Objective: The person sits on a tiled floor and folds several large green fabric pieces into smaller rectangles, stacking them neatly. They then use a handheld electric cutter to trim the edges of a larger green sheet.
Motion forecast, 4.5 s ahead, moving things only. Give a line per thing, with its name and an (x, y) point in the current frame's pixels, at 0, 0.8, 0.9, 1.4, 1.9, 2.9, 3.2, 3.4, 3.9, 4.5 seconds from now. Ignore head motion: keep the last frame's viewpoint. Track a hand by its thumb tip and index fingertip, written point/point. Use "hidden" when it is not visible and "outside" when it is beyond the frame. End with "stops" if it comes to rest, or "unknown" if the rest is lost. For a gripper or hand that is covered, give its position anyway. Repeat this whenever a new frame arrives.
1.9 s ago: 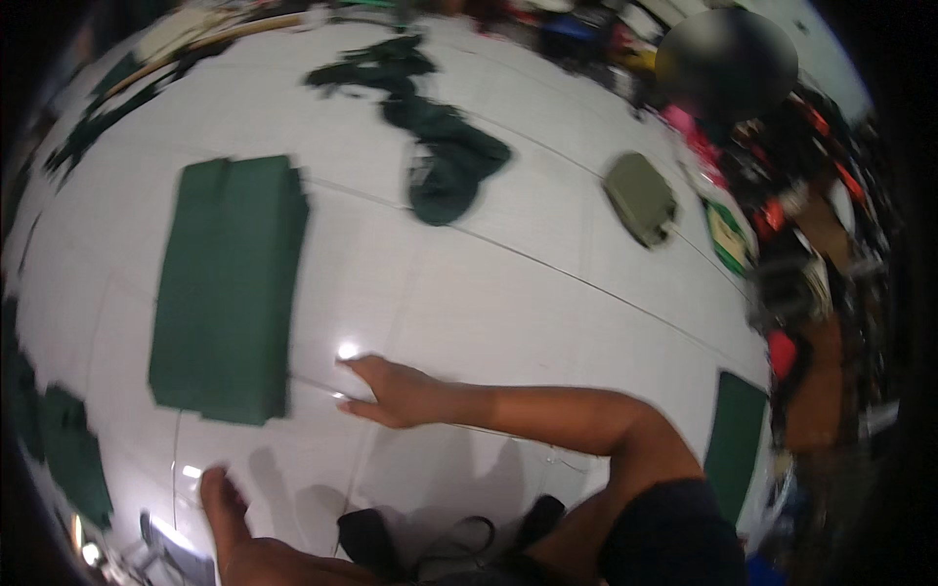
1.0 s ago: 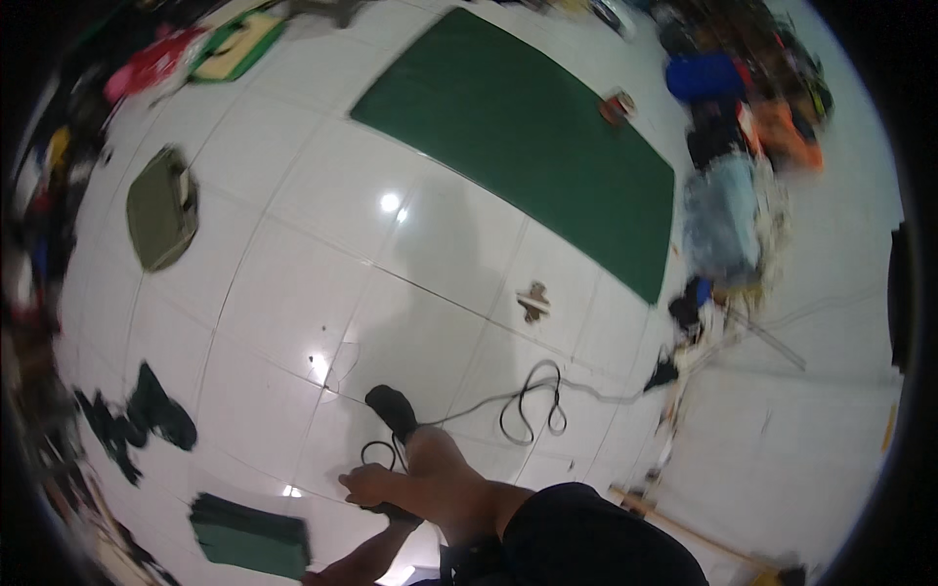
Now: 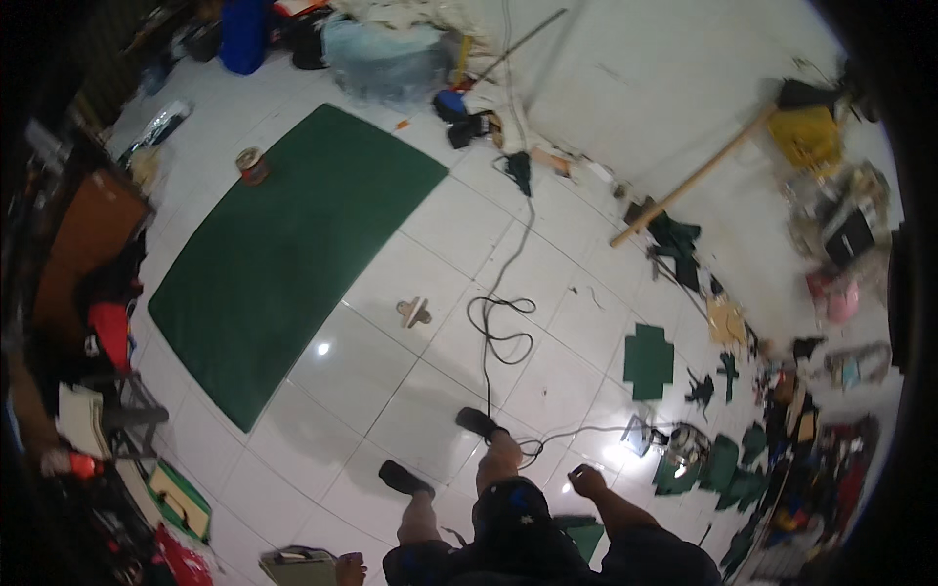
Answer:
large green fabric sheet: (286, 256) (286, 256) (286, 256) (286, 256) (293, 256) (293, 259) (273, 276) (276, 272) (275, 269) (284, 269)
large metal bulldog clip: (407, 309) (407, 309) (407, 309) (407, 309) (424, 319) (409, 325) stops
left hand: (359, 558)/(358, 552) (315, 514)/(311, 516) (318, 507)/(315, 509) (318, 455)/(321, 456) (264, 391)/(270, 393) (254, 396)/(256, 395) (257, 399)/(260, 395) (261, 397)/(262, 396) (262, 399)/(262, 396) (267, 406)/(266, 404)
right hand: (564, 475)/(572, 475) (457, 486)/(473, 468) (458, 468)/(474, 450) (424, 357)/(417, 339) (427, 341)/(420, 329) (372, 239)/(375, 241) (373, 238)/(374, 240) (379, 235)/(380, 239) (383, 233)/(383, 234) (388, 239)/(389, 242)

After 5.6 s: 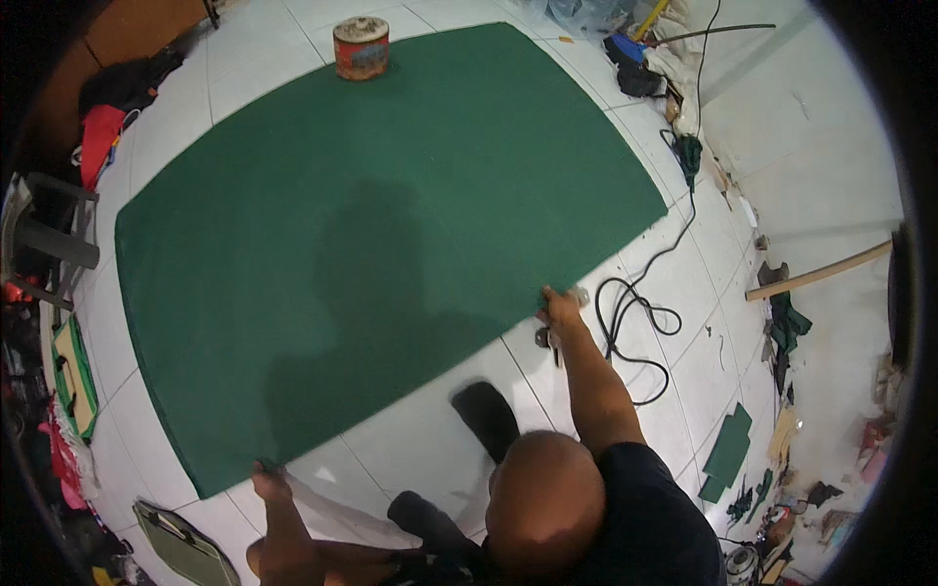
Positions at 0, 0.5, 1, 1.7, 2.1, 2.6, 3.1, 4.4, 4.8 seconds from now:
large green fabric sheet: (374, 227) (342, 253) (342, 258) (406, 274) (425, 287) (426, 270) (427, 251) (412, 288) (405, 288)
large metal bulldog clip: (547, 340) (547, 340) (547, 340) (547, 340) (547, 340) (547, 340) (547, 340) (563, 388) (612, 389)
black power cord: (633, 322) (633, 322) (633, 322) (633, 322) (633, 322) (660, 374) (671, 388) (711, 424) (711, 424)
left hand: (253, 461)/(256, 453) (268, 472)/(271, 465) (264, 464)/(268, 459) (274, 481)/(275, 471) (281, 509)/(281, 497) (271, 504)/(276, 493) (266, 491)/(270, 481) (278, 512)/(281, 502) (284, 510)/(286, 500)
right hand: (544, 283)/(545, 282) (566, 298)/(564, 296) (565, 287)/(563, 288) (574, 312)/(573, 309) (576, 349)/(572, 352) (641, 381)/(654, 380) (670, 407)/(672, 410) (573, 381)/(609, 343) (625, 390)/(646, 376)

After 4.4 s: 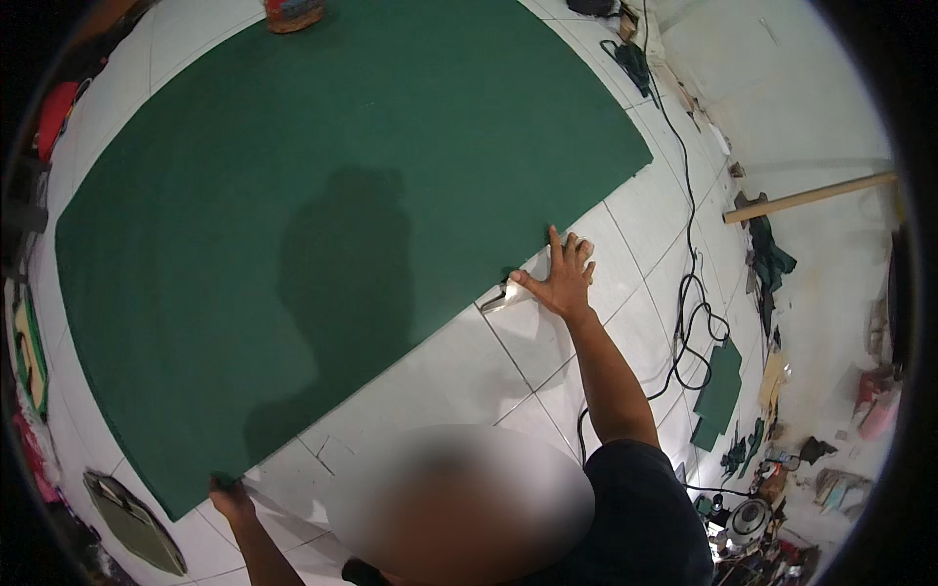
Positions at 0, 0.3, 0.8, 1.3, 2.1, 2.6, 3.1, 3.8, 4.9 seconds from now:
large green fabric sheet: (330, 205) (321, 203) (295, 226) (254, 246) (257, 208) (285, 193) (335, 219) (333, 231) (327, 209)
large metal bulldog clip: (506, 293) (566, 297) hidden hidden hidden hidden hidden (588, 318) (627, 274)
left hand: (208, 475)/(210, 464) (215, 474)/(217, 461) (217, 457)/(221, 448) (219, 460)/(222, 452) (218, 464)/(221, 457) (212, 470)/(214, 463) (234, 500)/(237, 492) (225, 502)/(236, 489) (404, 419)/(400, 377)
right hand: (512, 276)/(553, 231) (581, 290)/(606, 277) (553, 222)/(551, 222) (552, 200)/(546, 203) (552, 205)/(545, 209) (534, 211)/(528, 216) (558, 253)/(550, 263) (585, 311)/(600, 295) (621, 268)/(614, 281)

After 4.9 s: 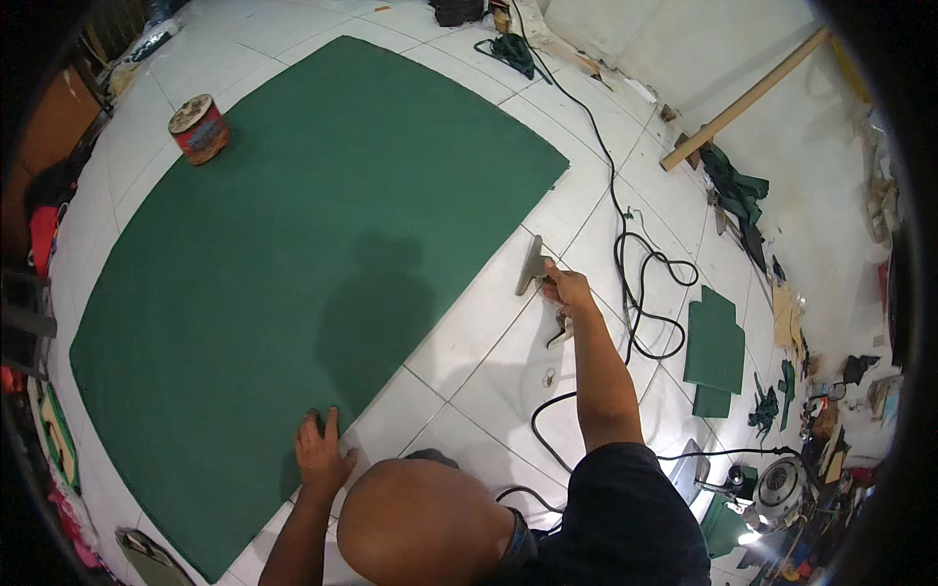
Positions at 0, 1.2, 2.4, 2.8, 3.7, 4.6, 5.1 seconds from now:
large metal bulldog clip: (535, 267) (546, 198) stops
large metal bulldog clip: (561, 328) (561, 328) (582, 387) (565, 393) (495, 411) (332, 525) (311, 529)
left hand: (345, 449)/(330, 411) (339, 452)/(331, 414) (249, 571)/(237, 559) (238, 573)/(220, 556) (261, 529)/(233, 508) (243, 522)/(215, 503) (233, 517)/(207, 499)
right hand: (545, 262)/(547, 278) (552, 205)/(559, 221) (582, 375)/(595, 358) (533, 364)/(535, 351) (555, 376)/(554, 361) (345, 525)/(359, 506) (312, 528)/(329, 521)

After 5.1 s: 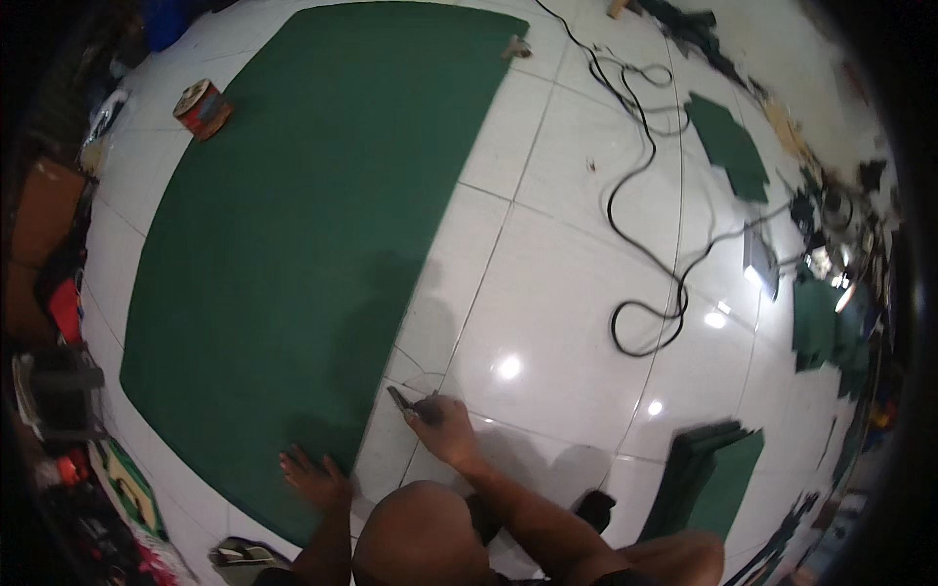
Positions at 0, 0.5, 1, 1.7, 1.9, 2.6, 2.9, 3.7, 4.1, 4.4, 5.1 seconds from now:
large metal bulldog clip: (412, 409) (419, 416) (399, 419) (371, 417) (354, 436) (349, 447) stops
electric fabric cutter: (828, 227) (828, 227) (828, 227) (828, 227) (828, 227) (828, 227) (828, 227) (828, 227) (837, 216) (837, 219) (832, 265)
black power cord: (642, 132) (642, 132) (642, 132) (642, 132) (642, 132) (642, 132) (642, 132) (642, 132) (646, 250) (662, 259) (607, 216)
left hand: (325, 458)/(291, 448) (346, 490)/(314, 454) (345, 484)/(316, 449) (338, 491)/(318, 450) (339, 490)/(315, 450) (343, 486)/(315, 451) (340, 489)/(312, 454) (611, 375)/(615, 337) (611, 370)/(605, 346) (611, 359)/(602, 347) (516, 176)/(502, 188)
right hand: (414, 416)/(430, 404) (418, 416)/(436, 406) (403, 424)/(424, 426) (385, 426)/(393, 428) (372, 441)/(382, 444) (357, 455)/(385, 448) (498, 418)/(515, 393) (798, 227)/(786, 230) (804, 209)/(793, 212) (799, 210)/(791, 209) (770, 276)/(768, 282)

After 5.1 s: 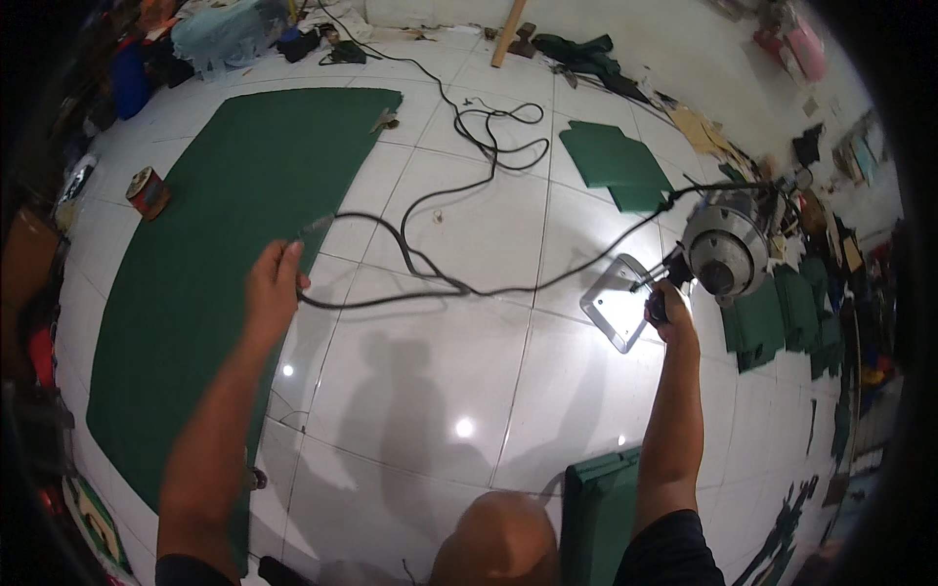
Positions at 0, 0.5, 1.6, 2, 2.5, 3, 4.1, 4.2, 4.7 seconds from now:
electric fabric cutter: (724, 246) (650, 370) outside outside (362, 584) (364, 575) outside outside (367, 575)
black power cord: (410, 264) (340, 226) (413, 300) (388, 324) (280, 393) hidden hidden hidden hidden
left hand: (296, 247)/(299, 257) (238, 150)/(252, 171) (336, 247)/(366, 202) (278, 405)/(282, 423) (340, 480)/(348, 486) (94, 463)/(108, 467) unknown
right hand: (655, 283)/(656, 290) (552, 424)/(565, 412) (393, 556)/(398, 537) (377, 559)/(404, 540) (393, 562)/(415, 545) (393, 554)/(416, 535) (390, 563)/(408, 541) (384, 566)/(406, 554) (399, 549)/(416, 531)

